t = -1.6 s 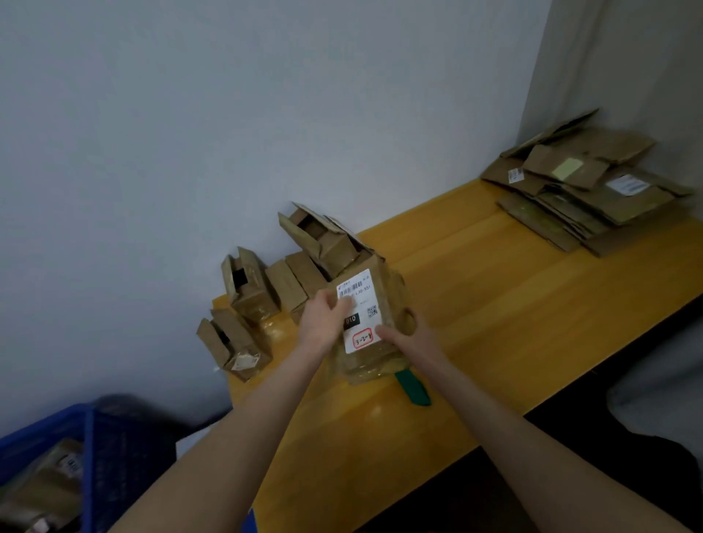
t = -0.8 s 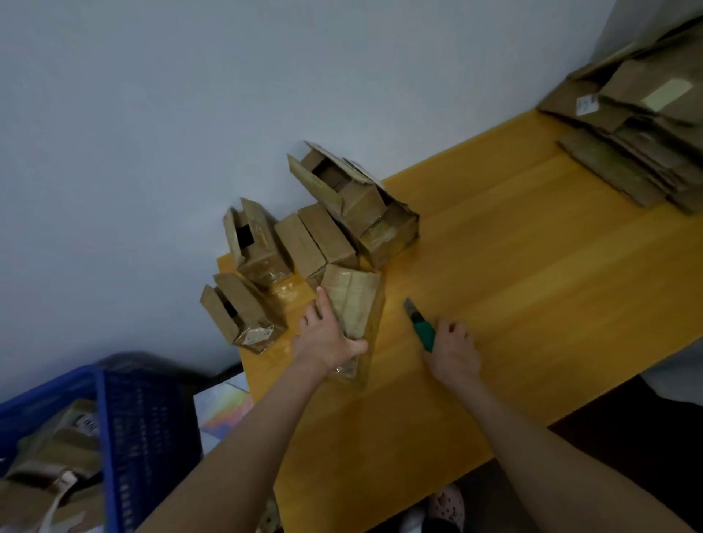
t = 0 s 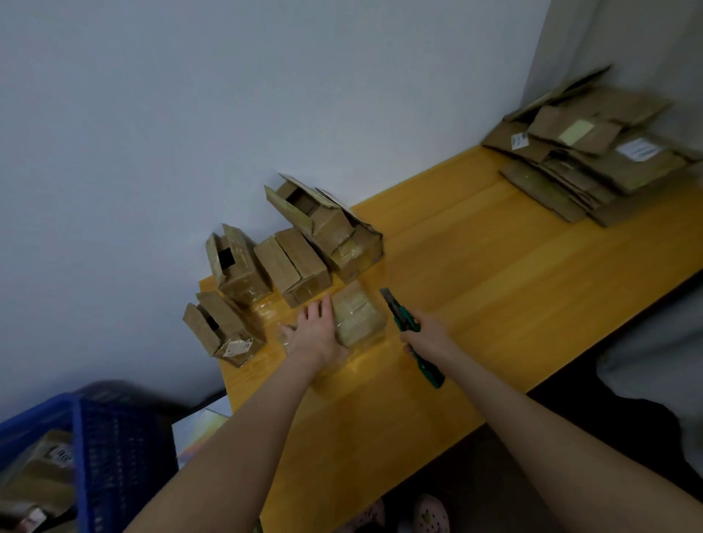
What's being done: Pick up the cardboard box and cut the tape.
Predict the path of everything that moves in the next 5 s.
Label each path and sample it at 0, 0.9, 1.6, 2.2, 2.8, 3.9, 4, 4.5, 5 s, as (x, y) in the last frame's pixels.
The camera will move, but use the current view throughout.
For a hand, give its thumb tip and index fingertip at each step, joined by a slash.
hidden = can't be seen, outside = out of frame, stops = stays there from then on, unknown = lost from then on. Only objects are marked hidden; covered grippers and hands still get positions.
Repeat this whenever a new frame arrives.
taped cardboard box with white shipping label: (336, 329) (333, 331) (337, 330) (349, 350) (351, 340) (347, 334) (346, 330) (344, 326) (323, 298)
green utility knife: (413, 339) (411, 324) (419, 335) (387, 340) (388, 326) (391, 312) (382, 315) (373, 322) (378, 346)
left hand: (350, 349)/(326, 288) (338, 349)/(332, 285) (337, 350)/(334, 285) (352, 326)/(337, 338) (335, 327)/(331, 335) (339, 340)/(316, 328) (339, 337)/(313, 323) (338, 329)/(317, 320) (323, 298)/(298, 293)
right hand: (403, 333)/(402, 309) (403, 322)/(396, 310) (411, 333)/(403, 322) (375, 334)/(391, 330) (371, 324)/(383, 314) (383, 310)/(385, 304) (375, 308)/(376, 298) (366, 320)/(365, 284) (374, 347)/(364, 315)

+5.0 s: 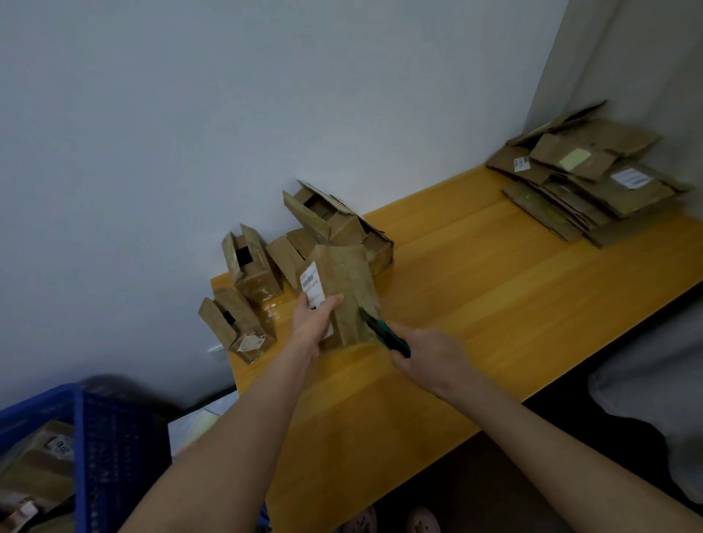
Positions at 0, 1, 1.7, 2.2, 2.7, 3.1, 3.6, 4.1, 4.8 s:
taped cardboard box with white shipping label: (341, 297) (364, 332) (350, 324) (351, 324) (351, 323) (351, 325) (348, 334) (352, 350) (362, 358)
green utility knife: (395, 342) (425, 316) (406, 291) (441, 333) (457, 329) (462, 341) (459, 340) (415, 315) (415, 311)
left hand: (342, 296)/(315, 292) (352, 328)/(346, 348) (353, 343)/(323, 282) (374, 348)/(366, 288) (374, 347)/(367, 289) (376, 346)/(366, 288) (383, 341)/(351, 291) (360, 339)/(330, 317) (369, 350)/(337, 306)
right hand: (391, 343)/(381, 313) (409, 328)/(415, 325) (394, 301)/(398, 299) (422, 337)/(418, 325) (422, 338)/(421, 316) (423, 350)/(419, 330) (432, 341)/(433, 333) (423, 337)/(427, 329) (372, 343)/(377, 347)

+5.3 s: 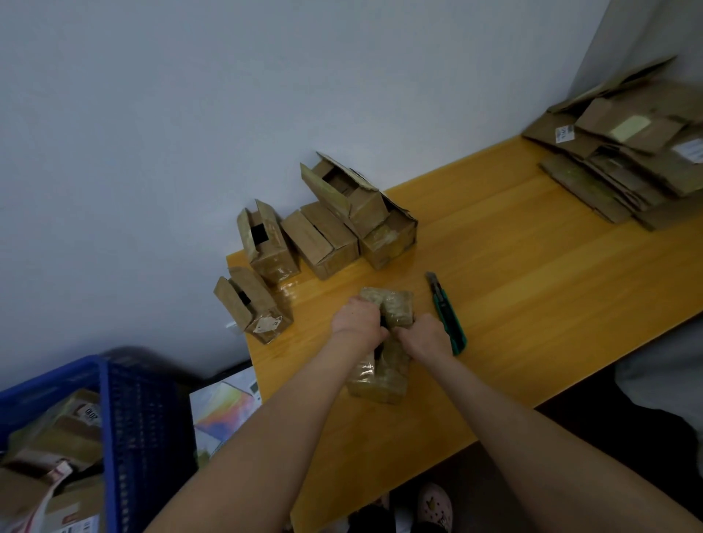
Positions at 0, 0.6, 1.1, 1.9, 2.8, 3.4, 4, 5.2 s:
taped cardboard box with white shipping label: (381, 345) (386, 344) (387, 341) (402, 331) (399, 331) (401, 306) (384, 310) (371, 325)
green utility knife: (446, 314) (446, 314) (446, 314) (446, 314) (446, 314) (446, 314) (446, 314) (478, 343)
left hand: (379, 326)/(363, 311) (376, 314)/(363, 302) (364, 312)/(369, 319) (381, 297)/(377, 309) (383, 293)/(372, 282) (381, 295)/(374, 297) (349, 274)/(333, 236) (375, 314)/(391, 279)
right hand: (396, 329)/(403, 337) (398, 325)/(406, 335) (401, 321)/(410, 325) (394, 313)/(444, 292) (417, 312)/(427, 318) (407, 296)/(425, 301) (409, 300)/(420, 275) (456, 341)/(452, 332)

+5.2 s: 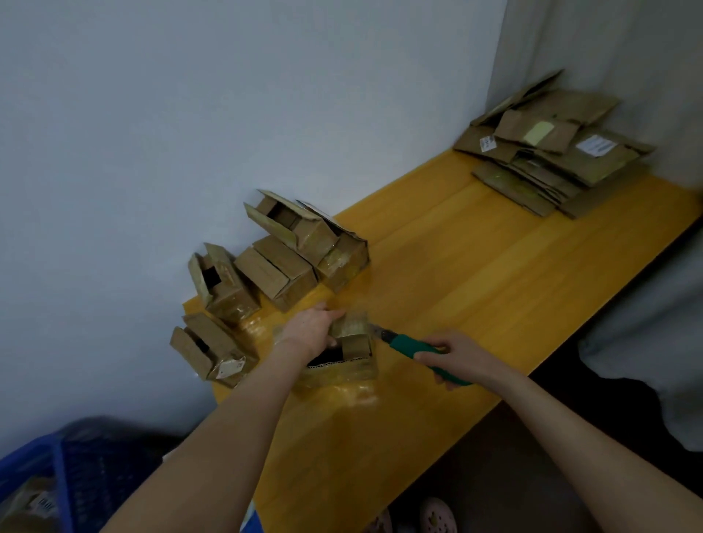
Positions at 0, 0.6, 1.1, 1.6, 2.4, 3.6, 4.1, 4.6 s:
taped cardboard box with white shipping label: (333, 351) (336, 360) (337, 361) (325, 351) (346, 347) (342, 366) (355, 352) (354, 345)
green utility knife: (421, 353) (421, 354) (422, 346) (427, 329) (396, 373) stops
left hand: (335, 339)/(346, 302) (333, 343)/(341, 307) (332, 339)/(340, 306) (318, 333)/(334, 302) (336, 330)/(322, 324) (323, 324)/(327, 331) (315, 306)/(323, 317) (317, 346)/(318, 355)
right hand: (412, 352)/(409, 344) (410, 347)/(411, 344) (414, 340)/(418, 338) (428, 320)/(429, 322) (353, 317)/(369, 326) (366, 343)/(366, 350) (387, 324)/(388, 323) (368, 325)/(378, 310)

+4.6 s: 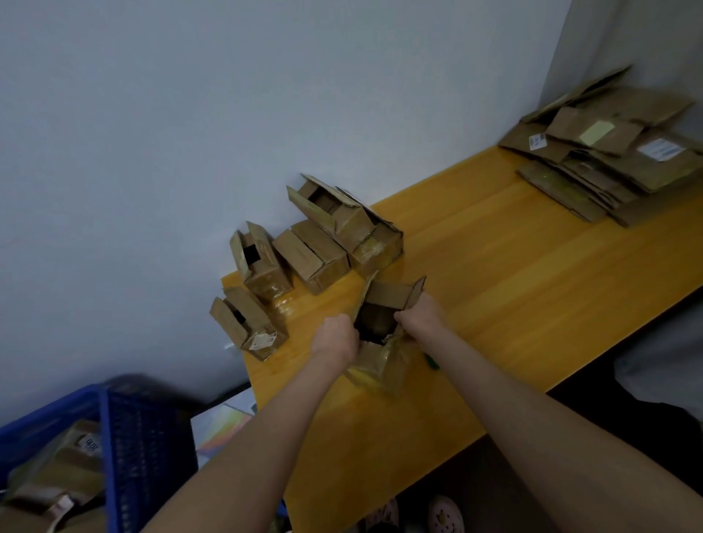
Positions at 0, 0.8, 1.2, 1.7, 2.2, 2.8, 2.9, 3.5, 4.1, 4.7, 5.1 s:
taped cardboard box with white shipping label: (383, 332) (392, 315) (378, 298) (380, 285) (367, 290) (402, 277) (404, 275) (371, 278) (390, 267) (376, 268) (376, 272)
left hand: (348, 328)/(347, 337) (368, 279)/(366, 283) (344, 282)/(303, 265) (345, 286)/(315, 267) (337, 287)/(313, 278) (328, 265)/(345, 254) (314, 292)/(340, 260) (323, 264)/(324, 243) (331, 280)/(334, 277) (320, 288)/(321, 287) (301, 282)/(321, 291)
right hand: (399, 313)/(409, 300) (404, 304)/(430, 289) (434, 275)/(432, 289) (439, 276)/(430, 268) (428, 284)/(418, 277) (454, 263)/(419, 275) (450, 264)/(427, 274) (411, 304)/(425, 248) (403, 276)/(421, 281) (419, 264)/(429, 275) (435, 260)/(427, 273)

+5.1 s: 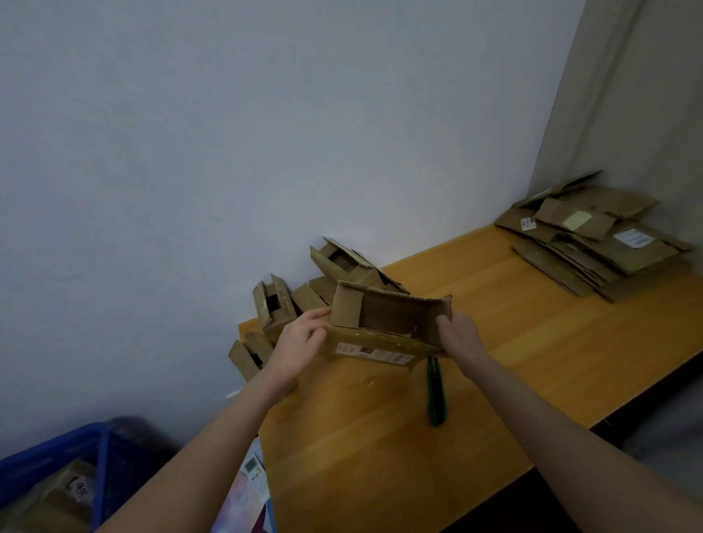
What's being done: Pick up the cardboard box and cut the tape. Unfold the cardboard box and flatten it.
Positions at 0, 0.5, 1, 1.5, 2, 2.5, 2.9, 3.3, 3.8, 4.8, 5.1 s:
taped cardboard box with white shipping label: (389, 324) (375, 320) (390, 323) (384, 331) (379, 359) (368, 416) (373, 426) (376, 414) stops
left hand: (323, 327)/(340, 337) (360, 328)/(319, 323) (323, 309)/(333, 317) (326, 316)/(339, 307) (307, 329)/(329, 348) (317, 379)/(309, 379) (318, 389)/(301, 390) (335, 379)/(320, 354) (367, 404)/(358, 378) (362, 429)/(345, 404) (362, 427)/(345, 404)
right hand: (440, 317)/(433, 328) (426, 314)/(427, 330) (444, 319)/(436, 323) (420, 328)/(420, 358) (417, 366)/(432, 363) (404, 394)/(422, 384) (430, 386)/(445, 375) (383, 385)/(386, 360) (369, 397)/(372, 371) (369, 424)/(378, 392) (369, 423)/(378, 390)

